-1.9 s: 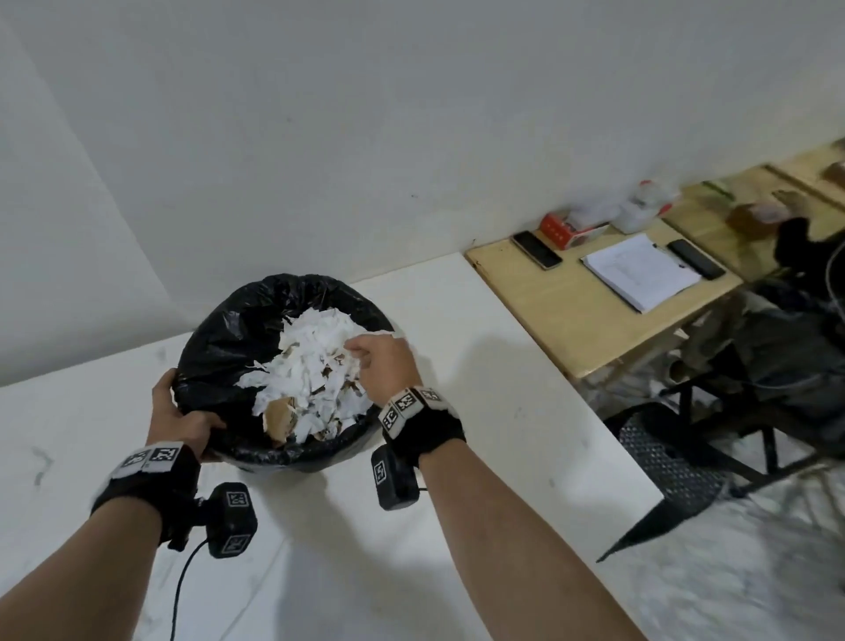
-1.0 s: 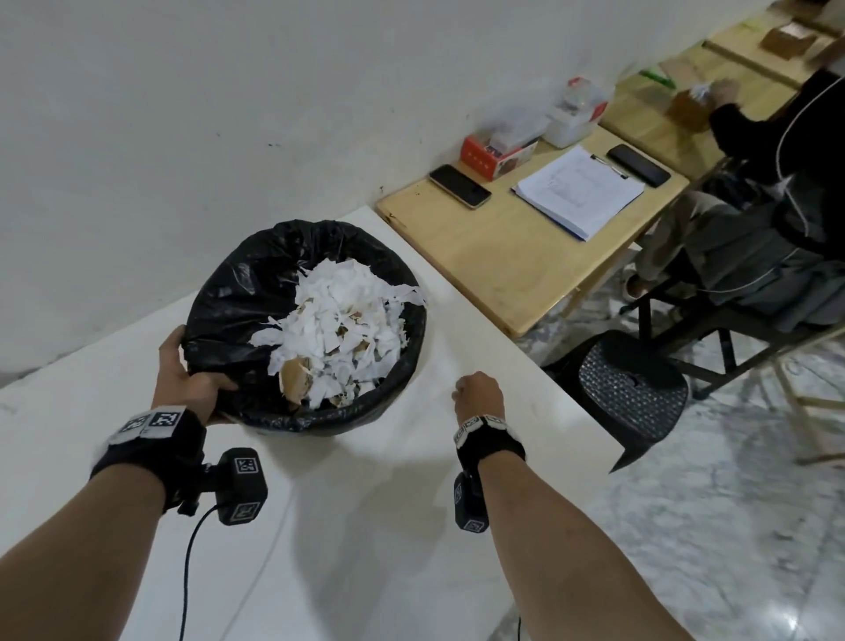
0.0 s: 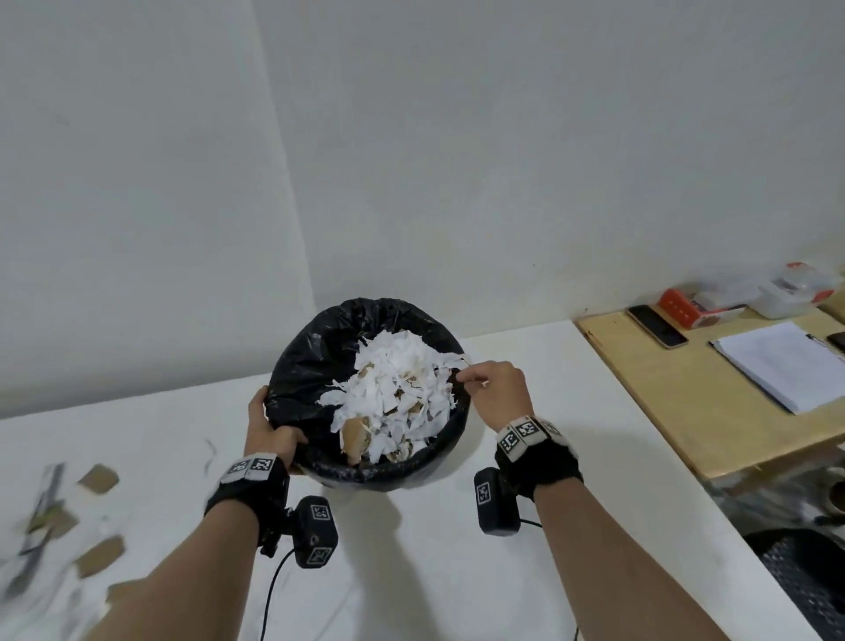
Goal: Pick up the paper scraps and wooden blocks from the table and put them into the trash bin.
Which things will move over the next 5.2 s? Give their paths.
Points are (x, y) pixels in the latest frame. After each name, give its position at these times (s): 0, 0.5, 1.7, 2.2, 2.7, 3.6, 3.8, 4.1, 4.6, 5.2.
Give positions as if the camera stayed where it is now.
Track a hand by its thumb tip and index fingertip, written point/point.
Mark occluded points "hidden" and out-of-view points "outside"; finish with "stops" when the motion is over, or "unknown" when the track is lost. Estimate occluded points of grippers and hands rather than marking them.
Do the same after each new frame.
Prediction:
trash bin with black liner: (370, 393) (232, 404) (201, 427) (200, 435) (212, 449) (199, 451) (187, 452) (172, 462) (179, 477) (187, 478)
small white paper scrap: hidden hidden hidden hidden (379, 486) (295, 408) hidden hidden hidden hidden
left hand: (297, 444)/(275, 387) (167, 476)/(122, 434) (132, 505)/(80, 461) (121, 517)/(77, 469) (133, 529)/(94, 474) (116, 535)/(71, 482) (102, 541)/(53, 490) (84, 551)/(31, 500) (92, 573)/(40, 517) (93, 576)/(40, 520)
right hand: (474, 385)/(458, 381) (403, 388)/(395, 380) (313, 380)/(303, 380) (356, 413)/(346, 406) (376, 498)/(382, 475) (319, 416)/(295, 411) (341, 419)/(324, 410) (322, 499)/(324, 474) (335, 504)/(318, 512) (311, 451)/(284, 447)

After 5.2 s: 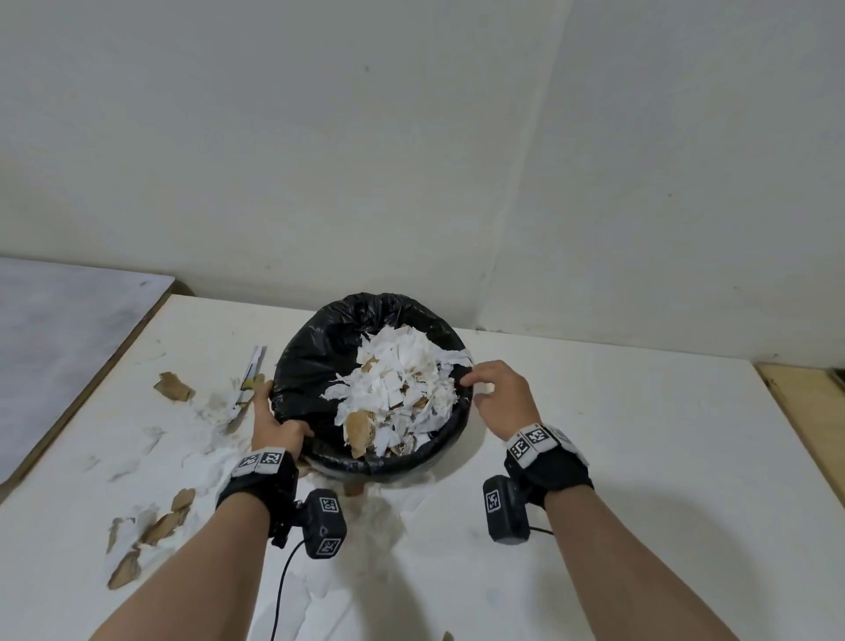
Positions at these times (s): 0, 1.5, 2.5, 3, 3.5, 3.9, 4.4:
trash bin with black liner: (372, 386) (378, 417) (361, 448) (375, 469) (359, 492) (359, 502) (344, 503)
left hand: (302, 435)/(274, 380) (304, 470)/(281, 408) (287, 521)/(251, 454) (292, 550)/(252, 476) (272, 564)/(244, 489) (264, 568)/(246, 488) (250, 570)/(231, 490)
right hand: (482, 398)/(460, 386) (473, 528)/(458, 520) (492, 468)/(472, 466) (516, 550)/(504, 535) outside/(445, 640) outside (474, 603)/(472, 594)

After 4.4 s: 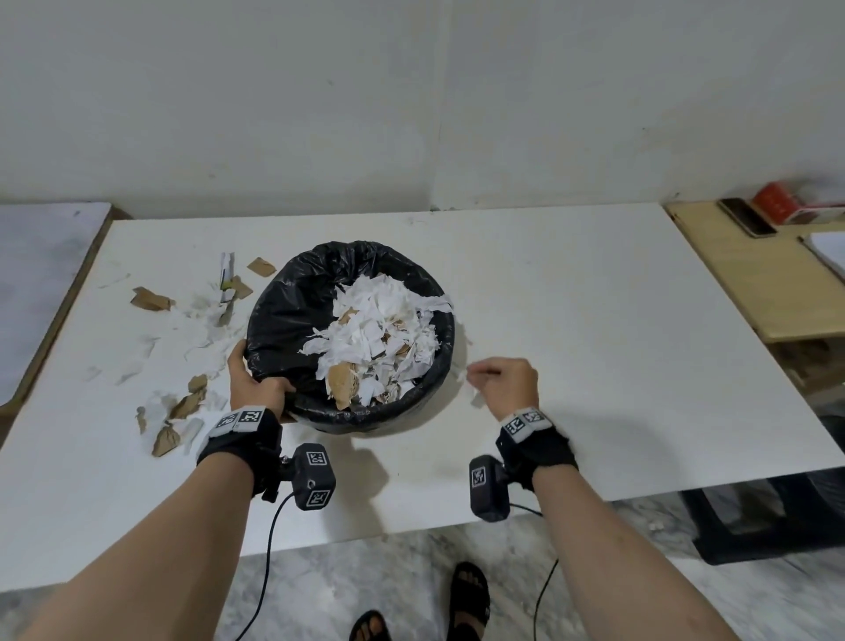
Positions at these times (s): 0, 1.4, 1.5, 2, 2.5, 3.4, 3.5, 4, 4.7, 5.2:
trash bin with black liner: (350, 336) (349, 308) (350, 313) (376, 313) (391, 290) (424, 239) (420, 237) (417, 239) (496, 236) (534, 224)
left hand: (285, 393)/(249, 340) (292, 362)/(253, 316) (292, 366)/(254, 319) (308, 368)/(274, 310) (319, 344)/(283, 286) (381, 275)/(354, 240) (379, 273)/(351, 238) (371, 275)/(344, 240) (444, 262)/(423, 223) (492, 242)/(475, 209)
right hand: (468, 380)/(466, 374) (474, 346)/(464, 343) (476, 329)/(471, 319) (492, 310)/(464, 295) (564, 318)/(553, 302) (524, 271)/(520, 262) (511, 291)/(507, 279) (519, 304)/(506, 307) (596, 214)/(594, 195) (642, 252)/(640, 246)

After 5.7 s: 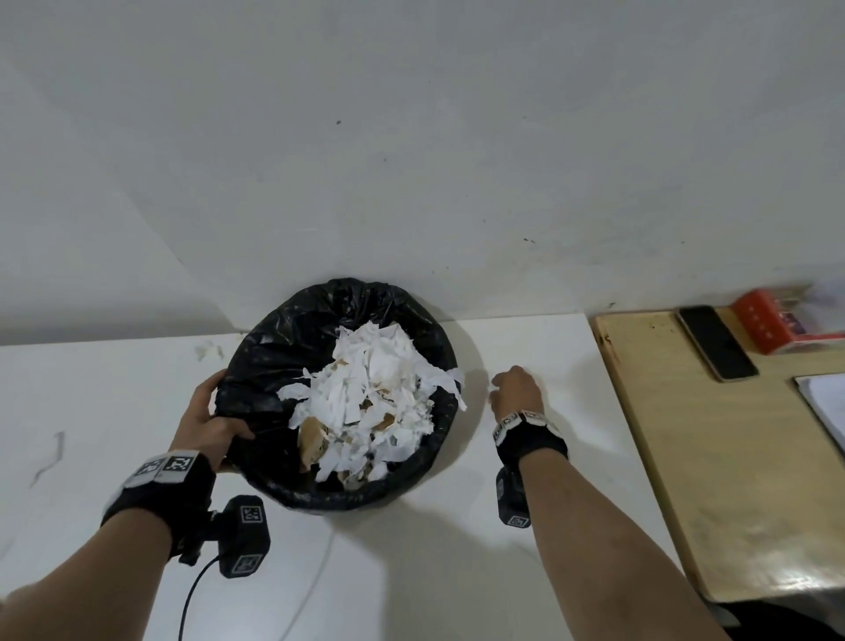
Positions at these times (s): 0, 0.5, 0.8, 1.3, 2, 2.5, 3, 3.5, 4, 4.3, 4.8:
trash bin with black liner: (337, 394) (325, 398) (233, 440) outside outside outside outside outside outside outside outside
left hand: (243, 438)/(237, 373) (226, 448)/(218, 381) (115, 506)/(107, 426) outside outside outside outside outside outside outside outside
right hand: (504, 392)/(500, 386) (467, 380)/(456, 375) (341, 417)/(300, 406) (111, 454)/(90, 438) (185, 363)/(195, 339) (159, 381)/(137, 379) outside outside outside outside outside

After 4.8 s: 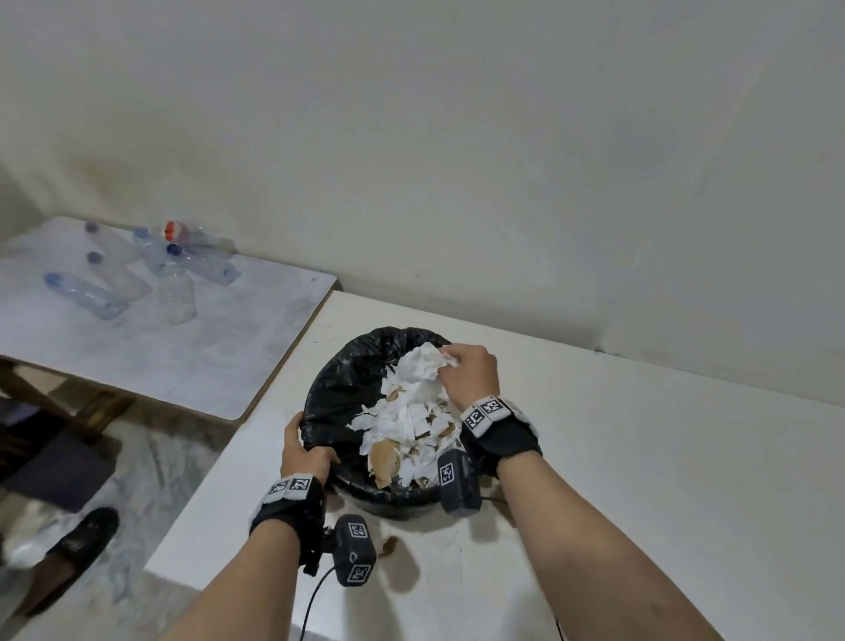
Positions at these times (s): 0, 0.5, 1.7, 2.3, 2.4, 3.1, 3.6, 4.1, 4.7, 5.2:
trash bin with black liner: (389, 422) (367, 437) (316, 492) (337, 473) (334, 459) (331, 426) (288, 462) (285, 500) (236, 505) (232, 511)
crumpled white paper wad: (422, 363) (329, 433) (329, 433) hidden hidden hidden hidden hidden hidden hidden
bunch of white paper scraps: hidden hidden hidden hidden (463, 479) (453, 451) (445, 430) (250, 443) hidden hidden
left hand: (331, 464)/(309, 409) (299, 495)/(270, 441) (240, 563)/(211, 505) (261, 536)/(233, 480) (263, 523)/(236, 469) (271, 486)/(239, 441) (223, 529)/(184, 479) (199, 565)/(172, 503) (154, 586)/(111, 532) (147, 594)/(107, 542)
right hand: (449, 371)/(436, 361) (465, 392)/(458, 371) (465, 536)/(454, 530) (447, 428)/(448, 406) (465, 449)/(485, 429) (446, 482)/(448, 469) (445, 436)/(447, 437) (281, 439)/(275, 421) (387, 489)/(391, 464) (370, 564)/(358, 540)

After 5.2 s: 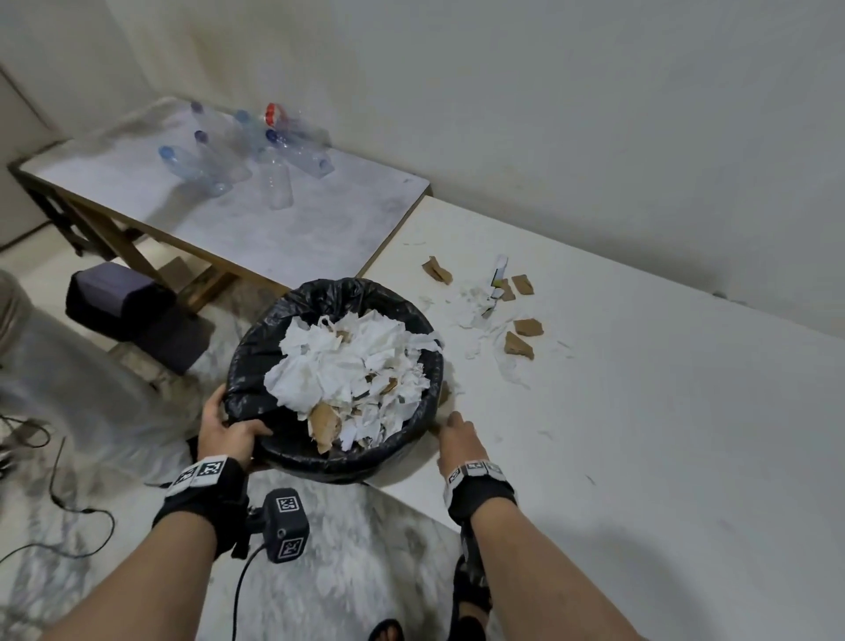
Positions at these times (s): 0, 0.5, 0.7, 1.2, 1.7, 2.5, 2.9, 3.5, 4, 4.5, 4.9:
trash bin with black liner: (334, 379) (299, 393) (294, 395) (283, 377) (293, 368) (276, 372) (244, 398) (185, 445) (189, 448) (202, 446) (221, 438)
elongated brown piece: hidden (437, 397) (437, 397) hidden hidden hidden (359, 326) (95, 444) stops
brown piece with white paper: hidden hidden hidden hidden (348, 450) (348, 450) (348, 450) (348, 450) (339, 455) (353, 446) (364, 406)
left hand: (264, 431)/(230, 383) (231, 454)/(190, 405) (227, 460)/(183, 410) (220, 446)/(170, 403) (234, 435)/(184, 395) (214, 446)/(164, 405) (177, 475)/(120, 436) (108, 541)/(44, 499) (110, 545)/(49, 503) (121, 537)/(70, 492) (144, 523)/(93, 477)
right hand: (454, 453)/(441, 431) (465, 449)/(472, 456) (444, 383)/(446, 390) (372, 326)/(364, 319) (419, 432)/(424, 369) (445, 398)/(442, 405) (371, 326)/(373, 330) (348, 402)/(350, 375) (354, 458)/(331, 432) (361, 458)/(354, 440) (384, 400)/(370, 404)

